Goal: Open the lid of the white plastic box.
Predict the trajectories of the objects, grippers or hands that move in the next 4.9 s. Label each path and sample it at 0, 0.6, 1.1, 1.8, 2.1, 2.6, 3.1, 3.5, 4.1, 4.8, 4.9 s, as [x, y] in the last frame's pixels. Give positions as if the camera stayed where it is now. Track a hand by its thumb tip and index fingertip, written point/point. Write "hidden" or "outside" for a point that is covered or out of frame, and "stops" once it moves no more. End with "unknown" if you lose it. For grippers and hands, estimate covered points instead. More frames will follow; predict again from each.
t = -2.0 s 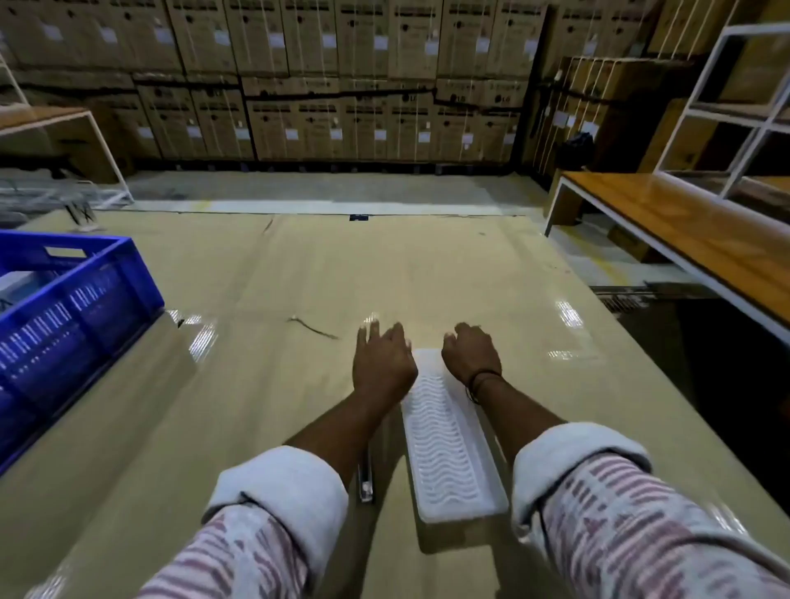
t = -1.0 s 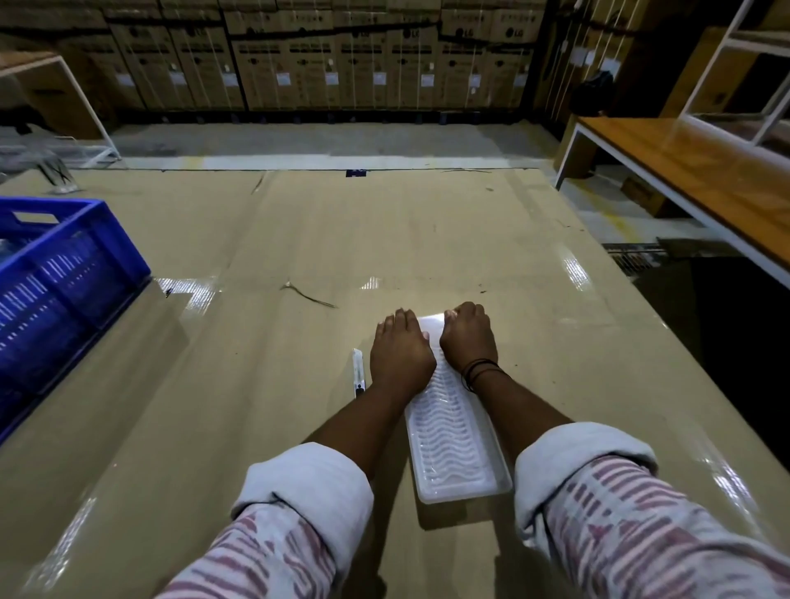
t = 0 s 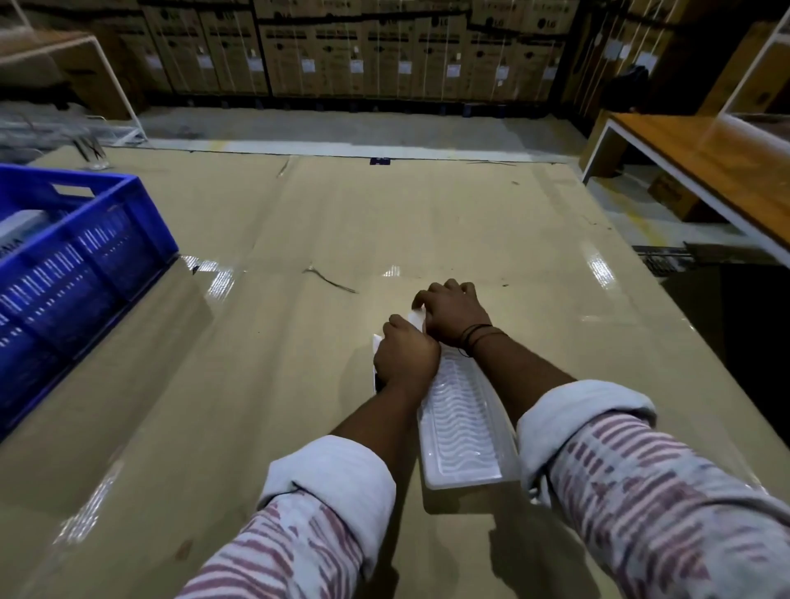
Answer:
translucent plastic box lid: [459, 394] [462, 394] [459, 394] [468, 402] [468, 401] [466, 401] [466, 402] [467, 404] [465, 399] [543, 404] [541, 404]
left hand: [422, 328]/[402, 330] [424, 334]/[410, 326] [439, 320]/[409, 323] [438, 328]/[412, 331] [441, 332]/[414, 330] [442, 331]/[416, 333] [443, 331]/[416, 333] [428, 337]/[424, 343] [424, 368]/[426, 364] [432, 371]/[432, 382] [431, 371]/[432, 383]
right hand: [429, 315]/[418, 306] [442, 310]/[417, 309] [452, 374]/[451, 362] [424, 488]/[445, 411] [427, 458]/[447, 417] [488, 478]/[480, 430] [501, 475]/[491, 434] [444, 453]/[477, 418] [426, 406]/[456, 389] [557, 397]/[547, 382] [552, 406]/[546, 391]

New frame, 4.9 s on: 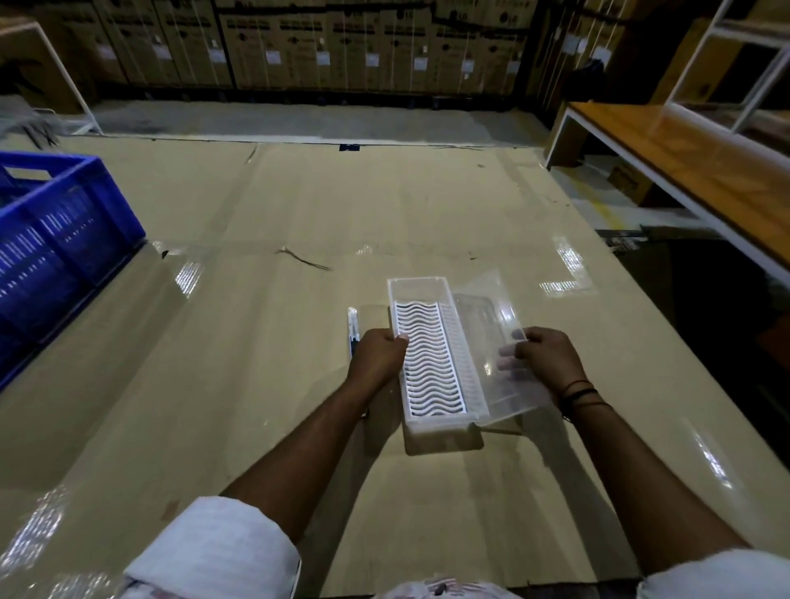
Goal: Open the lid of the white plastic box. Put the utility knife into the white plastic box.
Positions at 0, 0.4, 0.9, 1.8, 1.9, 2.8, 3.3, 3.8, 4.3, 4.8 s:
translucent plastic box lid: [502, 347] [488, 355] stops
utility knife: [354, 350] [354, 350] [354, 350] [355, 362] [356, 362] [408, 317] [426, 329] [429, 333] [428, 331] [430, 338]
left hand: [404, 333]/[406, 345] [395, 335]/[402, 349] [351, 362]/[333, 364] [351, 393]/[341, 384] [353, 398]/[346, 385] [432, 355]/[410, 330] [444, 393]/[425, 315] [449, 396]/[428, 318] stops
right hand: [515, 357]/[510, 345] [495, 360]/[494, 341] [406, 325]/[399, 313] [351, 346]/[353, 328] [349, 347]/[351, 332] [400, 305]/[413, 310] [416, 320]/[421, 316] [421, 334]/[422, 319] [426, 320]/[421, 325] [431, 350]/[421, 326]

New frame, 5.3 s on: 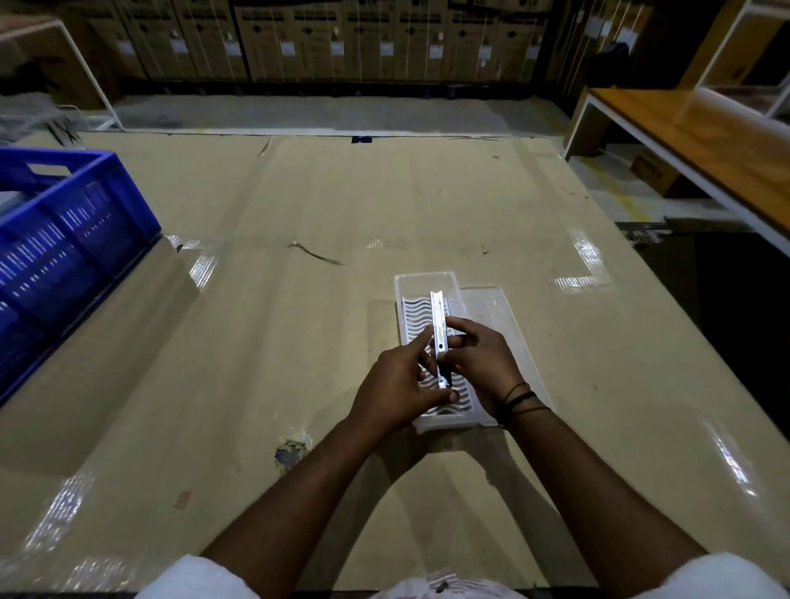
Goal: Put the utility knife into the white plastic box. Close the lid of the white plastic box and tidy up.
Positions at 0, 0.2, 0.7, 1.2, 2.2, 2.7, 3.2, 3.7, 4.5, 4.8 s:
translucent plastic box lid: [501, 351] [501, 351] [501, 351] [501, 351] [500, 351] [488, 324] [438, 329] [433, 341] [429, 347] [427, 349]
utility knife: [441, 341] [440, 341] [426, 343] [428, 347] [428, 363] stops
left hand: [460, 396]/[443, 318] [447, 382]/[422, 324] [414, 357]/[401, 324] [415, 355]/[401, 326] [411, 349]/[399, 330] [407, 350]/[399, 330] [406, 348]/[401, 331] [400, 348]/[399, 330] [395, 351]/[398, 329] [392, 353]/[403, 331]
right hand: [447, 365]/[438, 323] [442, 361]/[442, 318] [422, 356]/[425, 327] [409, 360]/[429, 339] [484, 363]/[523, 353] [494, 310]/[497, 324] [419, 338]/[433, 341] [406, 345]/[429, 320] [406, 354]/[426, 329] [406, 355]/[425, 334]

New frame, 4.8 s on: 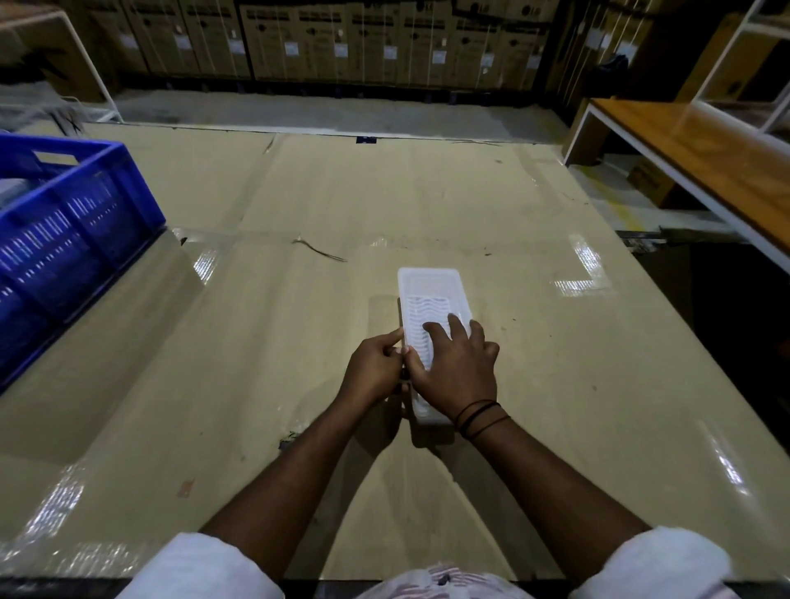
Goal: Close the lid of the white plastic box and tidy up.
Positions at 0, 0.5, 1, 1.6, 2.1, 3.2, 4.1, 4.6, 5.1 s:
left hand: [398, 349]/[408, 327] [410, 357]/[404, 363] [419, 364]/[419, 366] [399, 309]/[399, 324] [404, 306]/[401, 322] [410, 307]/[394, 266] stops
right hand: [412, 351]/[430, 330] [470, 345]/[474, 359] [473, 346]/[472, 377] [475, 300]/[472, 320] [469, 301]/[472, 318] [455, 298]/[459, 271] stops

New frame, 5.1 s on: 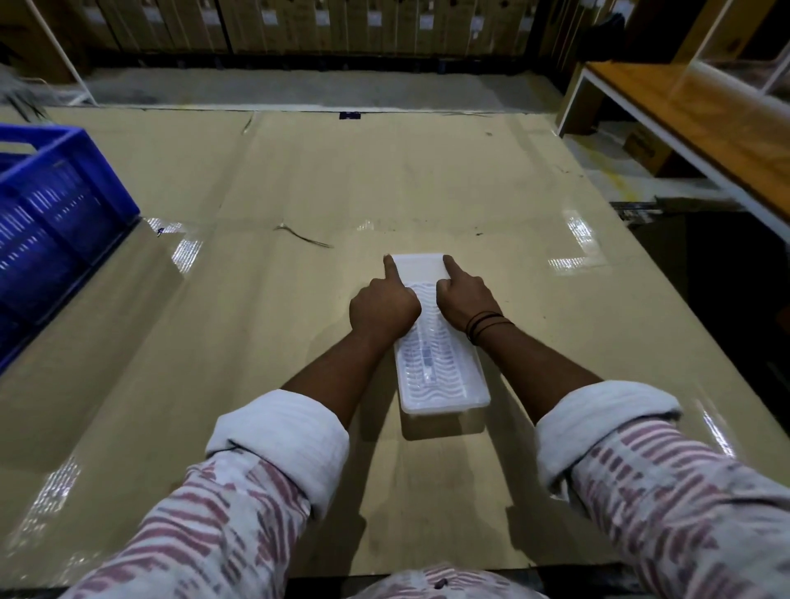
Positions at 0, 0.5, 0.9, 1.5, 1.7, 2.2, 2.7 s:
white plastic box: [432, 335] [429, 335] [426, 335] [420, 335] stops
translucent plastic box lid: [432, 329] [429, 329] [426, 329] [420, 329] stops
left hand: [398, 292]/[382, 253] [398, 318]/[392, 305] [399, 332]/[388, 309] [388, 330]/[387, 312] [388, 332]/[383, 311] [401, 339]/[383, 297] [418, 385]/[387, 310]
right hand: [447, 282]/[448, 255] [452, 308]/[454, 288] [450, 320]/[456, 293] [438, 324]/[453, 293] [430, 328]/[452, 294] [426, 330]/[446, 289] [428, 399]/[440, 314]

